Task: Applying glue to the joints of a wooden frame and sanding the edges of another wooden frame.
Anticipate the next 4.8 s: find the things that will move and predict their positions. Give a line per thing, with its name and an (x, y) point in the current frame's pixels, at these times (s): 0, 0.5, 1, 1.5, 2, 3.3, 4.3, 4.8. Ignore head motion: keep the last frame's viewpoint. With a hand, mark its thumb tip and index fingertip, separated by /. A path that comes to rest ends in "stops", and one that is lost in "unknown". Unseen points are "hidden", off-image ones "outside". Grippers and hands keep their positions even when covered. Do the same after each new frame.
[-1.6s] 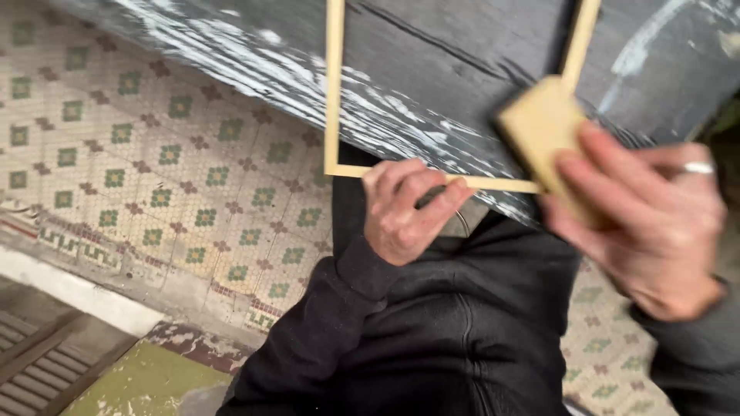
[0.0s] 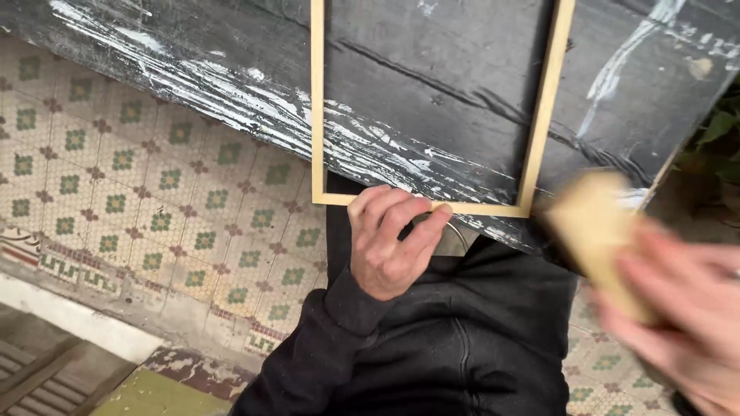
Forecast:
light wooden rectangular frame: (432, 98) (418, 99) (414, 99) (417, 69) (424, 54) (407, 66) (421, 75) (423, 76)
yellow sanding block: (613, 248) (639, 283) (663, 313) (684, 340) (686, 292) (528, 152) (554, 145) (565, 135)
left hand: (441, 217)/(446, 207) (475, 268)/(459, 246) (517, 268)/(515, 217) (566, 100)/(526, 36) (403, 184)/(430, 158) (482, 179)/(482, 171) stops

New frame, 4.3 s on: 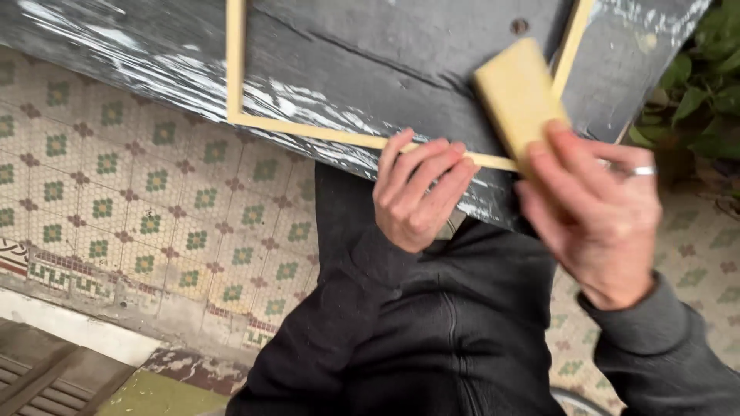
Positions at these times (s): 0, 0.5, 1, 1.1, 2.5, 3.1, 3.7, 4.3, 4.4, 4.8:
light wooden rectangular frame: (399, 67) (401, 68) (397, 66) (386, 60) (389, 57) (388, 55) (398, 61) (398, 59) (391, 53) (397, 58)
yellow sanding block: (532, 127) (542, 117) (560, 125) (511, 143) (515, 155) (520, 163) (559, 133) (551, 105) (515, 123) (564, 123)
right hand: (530, 199)/(537, 161) (532, 195)/(537, 156) (542, 197)/(549, 157) (535, 205)/(540, 166) (535, 207)/(541, 165) (539, 210)/(542, 173) (537, 194)/(545, 149) (531, 188)/(541, 144) (526, 191)/(538, 147) (543, 194)/(551, 151)

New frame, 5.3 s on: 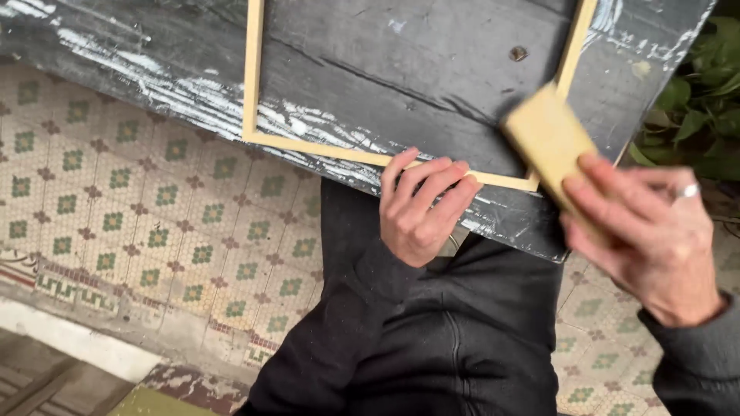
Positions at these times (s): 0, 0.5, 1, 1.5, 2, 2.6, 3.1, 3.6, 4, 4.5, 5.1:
yellow sanding block: (563, 162) (551, 171) (539, 174) (516, 169) (523, 151) (548, 166) (525, 179) (512, 153) (556, 153) (554, 149) (549, 153)
right hand: (555, 222)/(558, 181) (554, 226)/(555, 182) (553, 217)/(553, 178) (546, 220)/(546, 176) (547, 215)/(547, 174) (551, 220)/(553, 176) (549, 224)/(551, 182) (543, 210)/(546, 171) (553, 211)/(556, 173) (544, 210)/(548, 170) (546, 211)/(548, 168)

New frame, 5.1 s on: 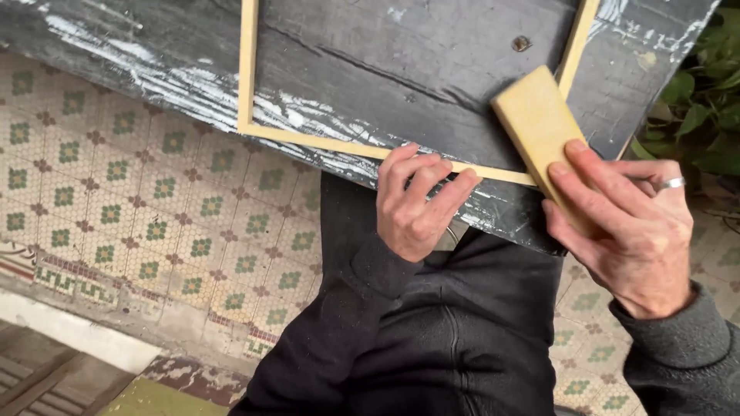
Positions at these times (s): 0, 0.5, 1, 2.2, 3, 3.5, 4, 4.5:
yellow sanding block: (552, 150) (536, 142) (520, 161) (529, 180) (516, 168) (537, 126) (581, 137) (547, 183)
left hand: (464, 179)/(471, 170) (465, 179)/(471, 171) (464, 179)/(470, 172) (471, 175)/(457, 175) (472, 175)/(456, 178) (473, 174)/(457, 176) (473, 174)/(455, 173) (470, 179)/(452, 181)
right hand: (547, 209)/(550, 166) (544, 206)/(549, 164) (543, 216)/(547, 173) (545, 219)/(545, 183) (545, 219)/(550, 181) (545, 203)/(553, 168) (562, 213)/(567, 169) (557, 228)/(563, 185)

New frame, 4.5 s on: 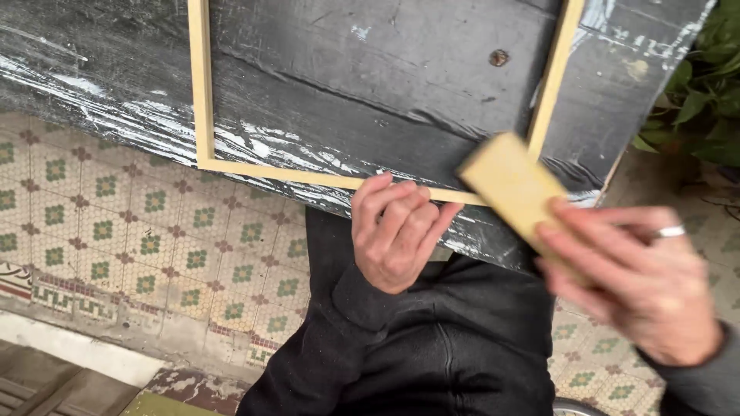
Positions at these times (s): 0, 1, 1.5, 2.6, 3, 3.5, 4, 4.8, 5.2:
yellow sanding block: (532, 208) (540, 148) (549, 166) (545, 190) (511, 164) (546, 161) (554, 177) (522, 171) (518, 174)
right hand: (545, 255)/(547, 213) (536, 236)/(537, 190) (542, 241)/(540, 197) (541, 249)/(543, 208) (531, 247)/(533, 197) (537, 241)/(538, 197) (544, 242)/(544, 199) (530, 232)/(530, 187) (532, 235)/(532, 190)

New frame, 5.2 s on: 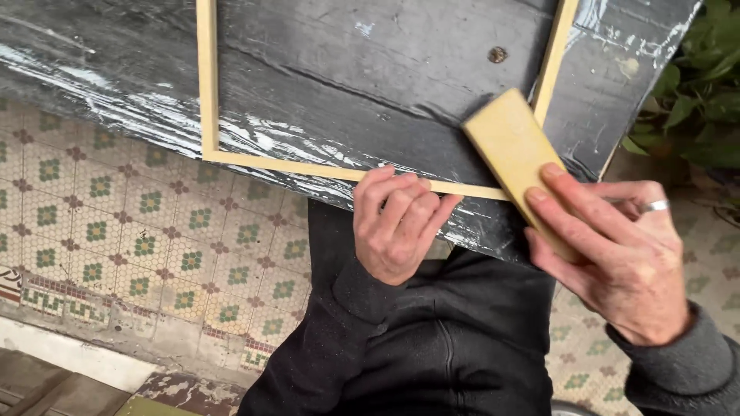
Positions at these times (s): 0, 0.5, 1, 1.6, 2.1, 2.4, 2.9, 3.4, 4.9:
light wooden rectangular frame: (376, 86) (376, 85) (386, 92) (386, 90) (392, 85) (392, 90) (392, 85) (387, 92) (451, 111)
yellow sanding block: (526, 174) (500, 173) (537, 154) (518, 172) (580, 169) (566, 167) (551, 201) (675, 257) (525, 197)
left hand: (458, 199)/(440, 200) (455, 200)/(437, 200) (454, 199)/(435, 201) (456, 204)/(438, 205) (456, 204)/(433, 206) (453, 205)/(434, 207) (453, 202)/(436, 204) (511, 159)/(499, 105) (461, 222)/(471, 206)
right hand: (538, 235)/(541, 190) (540, 239)/(538, 195) (545, 239)/(542, 191) (537, 252)/(532, 206) (571, 255)/(571, 209) (559, 246)/(555, 202) (552, 257)/(552, 220) (675, 302)/(704, 270) (530, 263)/(540, 223)

